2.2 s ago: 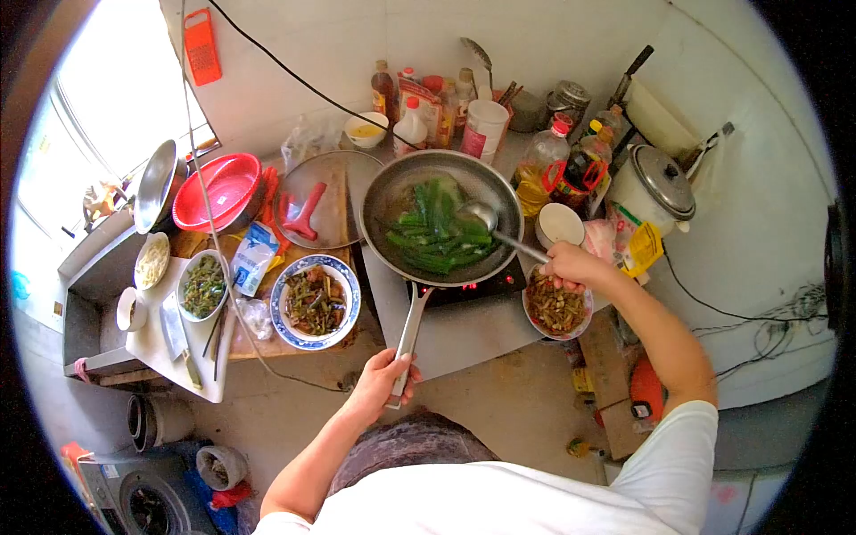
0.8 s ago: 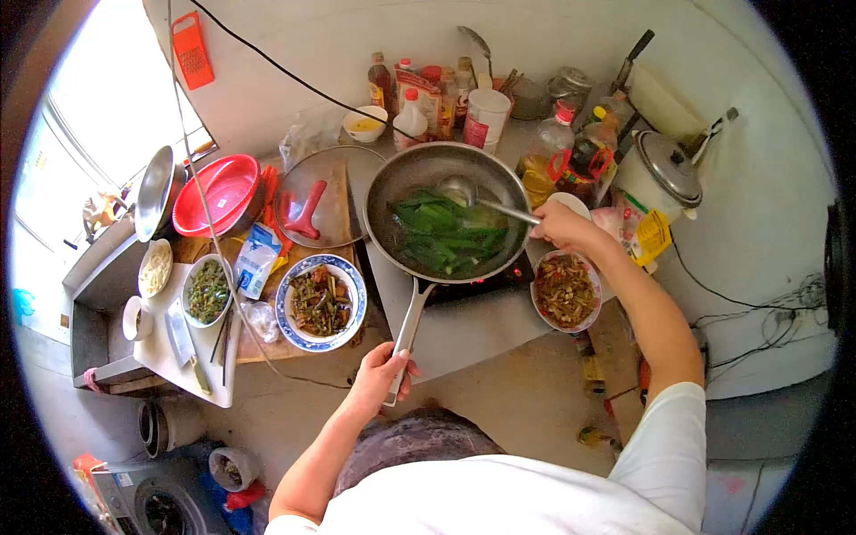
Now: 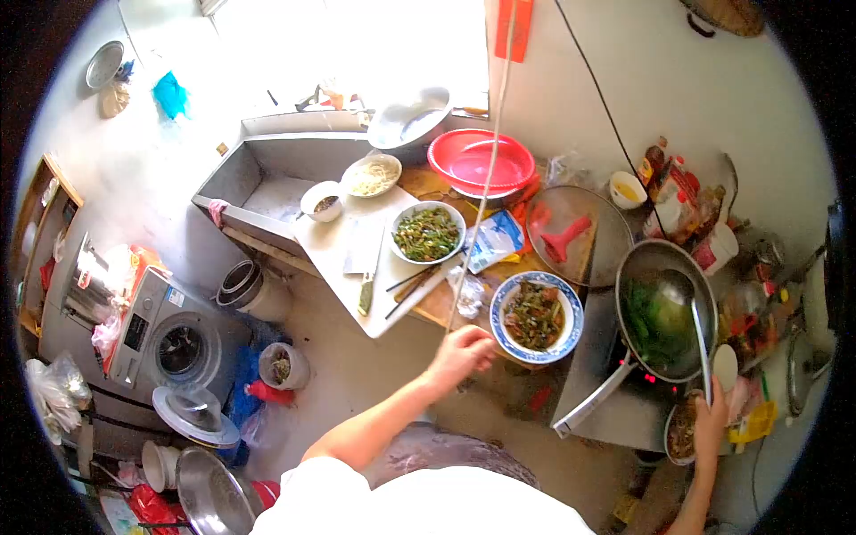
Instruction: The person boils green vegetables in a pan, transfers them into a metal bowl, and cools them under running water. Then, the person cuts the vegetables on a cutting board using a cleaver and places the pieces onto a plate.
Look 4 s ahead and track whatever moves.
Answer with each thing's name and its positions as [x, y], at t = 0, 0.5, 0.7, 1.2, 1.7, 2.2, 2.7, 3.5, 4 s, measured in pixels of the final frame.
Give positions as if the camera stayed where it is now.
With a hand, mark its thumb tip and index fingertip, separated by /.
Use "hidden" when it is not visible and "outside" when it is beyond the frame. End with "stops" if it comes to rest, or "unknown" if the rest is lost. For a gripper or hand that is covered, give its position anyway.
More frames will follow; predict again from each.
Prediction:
steel ladle: [694, 314] [672, 344] [654, 345] stops
small white bowl of dark sauce: [322, 202] [322, 202] [324, 200] [325, 206] [348, 250] [400, 279] [458, 280] stops
pair of black chopsticks: [409, 288] [409, 288] [409, 288] [409, 288] [389, 295] [473, 272] [465, 283] [324, 174] [327, 153]
left hand: [491, 340]/[493, 342] [317, 220]/[322, 225] [320, 210]/[328, 212] [314, 222]/[322, 218] [326, 262]/[341, 255] [376, 282]/[390, 280] [438, 284]/[447, 278] [324, 159]/[328, 160] [325, 129]/[328, 129]
right hand: [701, 402]/[714, 377] [666, 397]/[683, 378] [637, 399]/[658, 382] [433, 299]/[431, 296] [398, 285]/[400, 283] [464, 266]/[462, 258] [454, 275]/[451, 263] [319, 184]/[312, 172] [340, 119]/[342, 112]

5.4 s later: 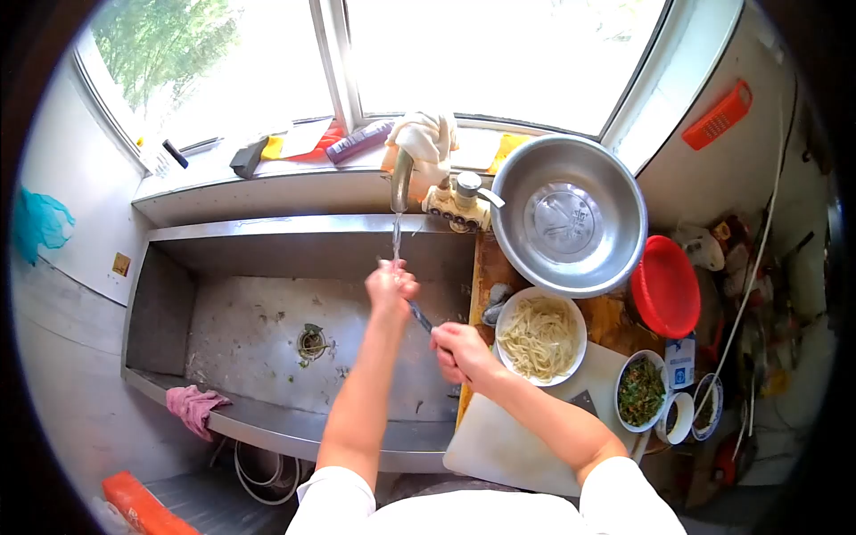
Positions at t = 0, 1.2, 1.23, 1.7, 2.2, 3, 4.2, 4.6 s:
pair of black chopsticks: [417, 314] [429, 352] [433, 351] [416, 353] [550, 401] [598, 434] [605, 428] [605, 428]
left hand: [384, 258]/[401, 261] [403, 282]/[420, 283] [401, 283]/[415, 283] [384, 315]/[396, 312] [370, 369]/[363, 361] [543, 478]/[541, 469] outside [651, 533]/[651, 530]
right hand: [435, 331]/[436, 347] [456, 231]/[452, 230] [448, 240]/[445, 236] [440, 357]/[432, 366] [569, 436]/[557, 436] [600, 459]/[602, 456] outside outside

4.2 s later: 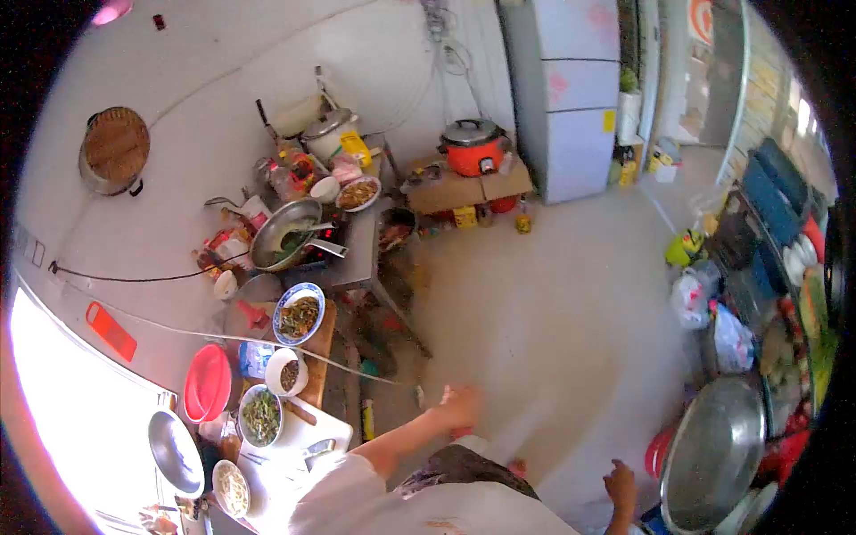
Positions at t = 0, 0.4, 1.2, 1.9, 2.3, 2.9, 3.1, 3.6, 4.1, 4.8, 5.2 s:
steel ladle: [305, 229] [305, 229] [305, 229] [286, 203] [303, 214] [275, 217] [284, 216] [282, 215] [261, 218] [237, 283] [237, 327]
perforated skimmer with orange handle: [222, 205] [222, 205] [222, 205] [222, 205] [222, 205] [222, 205] [222, 205] [222, 205] [219, 203] [197, 169] [234, 142]
left hand: [471, 417]/[477, 401] [439, 343]/[440, 340] [333, 290]/[335, 292] [325, 243]/[328, 245] [327, 236]/[330, 240] [329, 237]/[331, 242] [317, 238]/[314, 244] [308, 200]/[310, 201] [290, 205]/[291, 204] [265, 277]/[267, 286] [255, 325]/[254, 337]
right hand: [605, 482]/[613, 464] [588, 433]/[592, 423] [376, 191]/[371, 189] [312, 191]/[300, 190] [329, 191]/[316, 193] [303, 199]/[290, 201] [311, 195]/[296, 197] [317, 188]/[297, 194] [227, 195]/[219, 187] [199, 158]/[195, 153] [231, 117]/[228, 116]

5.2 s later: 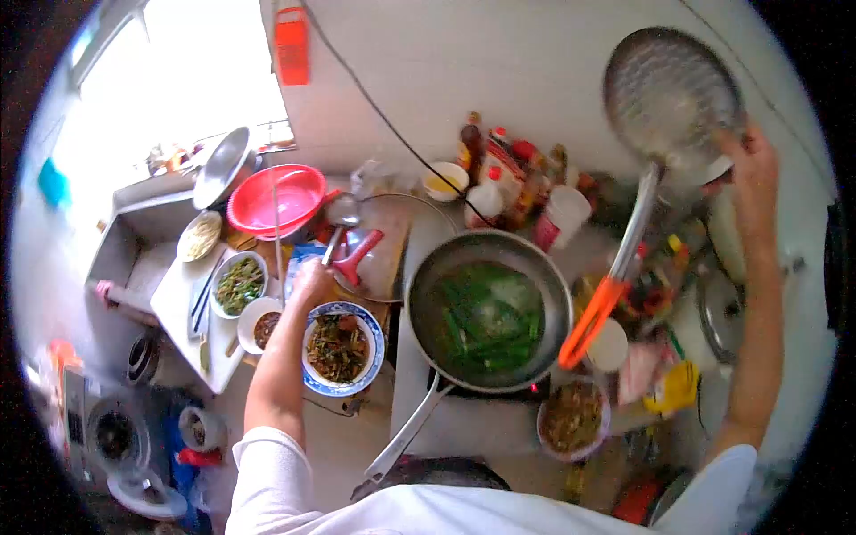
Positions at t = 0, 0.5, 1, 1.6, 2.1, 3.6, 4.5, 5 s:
perforated skimmer with orange handle: [658, 154] [456, 325] [467, 310] [540, 259] [544, 274] [477, 340] [545, 292] [557, 325]
green okra pods: [488, 318] [488, 318] [488, 318] [488, 318] [488, 318] [497, 328] [493, 348] [493, 348]
left hand: [331, 272]/[320, 270] [449, 389]/[465, 388] [485, 363]/[488, 347] [400, 451]/[407, 437] [403, 450]/[409, 439] [396, 447]/[403, 438] stops
right hand: [718, 127]/[716, 112] [518, 302]/[523, 285] [483, 428]/[500, 367] [569, 312]/[570, 282] [585, 333]/[583, 298] [513, 402]/[507, 364] [571, 345]/[572, 343] [571, 375]/[575, 374]

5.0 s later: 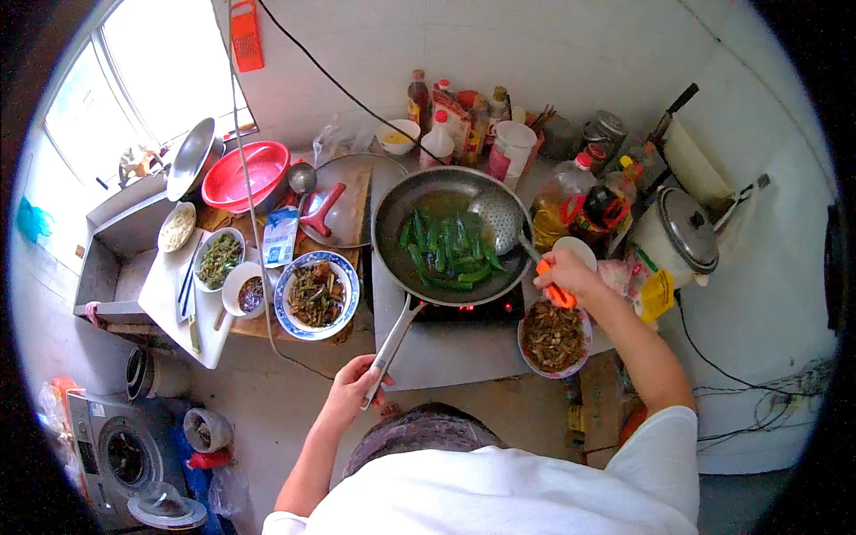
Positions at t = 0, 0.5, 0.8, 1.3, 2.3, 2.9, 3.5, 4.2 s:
perforated skimmer with orange handle: [511, 233] [450, 266] [444, 270] [459, 281] [452, 278] [407, 267] [416, 266] [464, 253]
large steel bowl: [193, 159] [193, 159] [193, 159] [193, 159] [193, 159] [192, 160] [182, 152] [251, 222]
green okra pods: [448, 246] [413, 247] [419, 237] [445, 243] [417, 238] [363, 212] [376, 211] [438, 221]
left hand: [378, 367]/[384, 361] [378, 369]/[384, 361] [380, 370]/[385, 363] [378, 364]/[385, 362] [272, 303]/[277, 312] [202, 193]/[199, 190] [175, 184]/[175, 181] [185, 284]/[184, 287]
right hand: [535, 279]/[539, 277] [479, 293]/[480, 304] [473, 287]/[472, 300] [506, 332]/[499, 345] [494, 296]/[486, 290] [428, 288]/[424, 295] [434, 278]/[428, 290] [504, 290]/[502, 303]

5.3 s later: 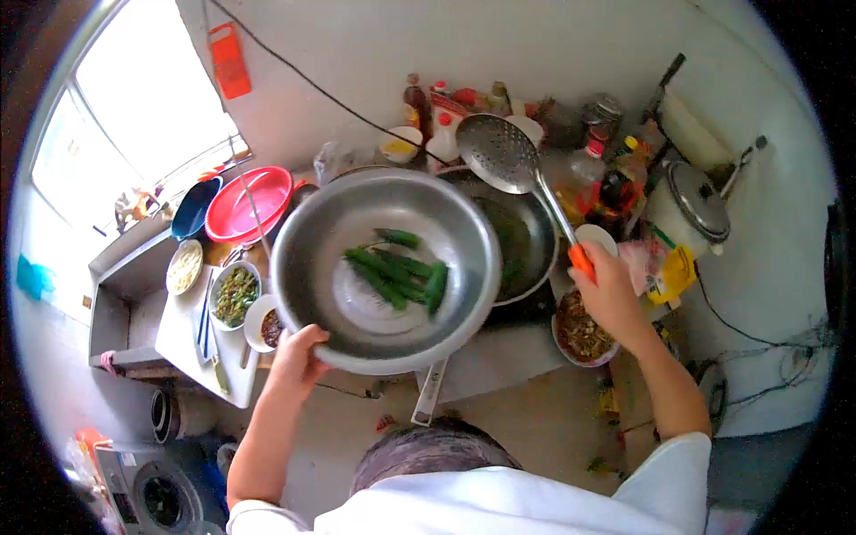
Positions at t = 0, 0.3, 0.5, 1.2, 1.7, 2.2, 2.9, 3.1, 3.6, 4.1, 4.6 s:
perforated skimmer with orange handle: [522, 167] [531, 203] [514, 222] [486, 246] [474, 235] [545, 221] [481, 268] [497, 255] [463, 221] [525, 212] [503, 273]
large steel bowl: [385, 270] [336, 271] [319, 283] [326, 294] [398, 281] [348, 287] [324, 298] [328, 298] [391, 287] [342, 306] [336, 315]
green okra pods: [396, 272] [343, 273] [328, 286] [333, 294] [414, 271] [358, 279] [336, 290] [338, 290] [404, 283] [351, 294] [343, 304]
left hand: [322, 333]/[320, 327] [268, 343]/[268, 345] [257, 358]/[255, 359] [264, 363]/[264, 362] [333, 332]/[326, 328] [278, 359]/[275, 362] [261, 375]/[257, 372] [262, 371]/[260, 366] [315, 350]/[311, 347] [273, 375]/[272, 378] [269, 387]/[266, 390]
right hand: [573, 271]/[579, 246] [563, 254]/[570, 246] [534, 267]/[538, 265] [539, 280]/[532, 281] [562, 315]/[554, 294] [582, 267]/[585, 258] [538, 301]/[530, 300] [559, 293]/[550, 291] [559, 307]/[555, 276] [569, 262]/[568, 253] [583, 278]/[570, 277]

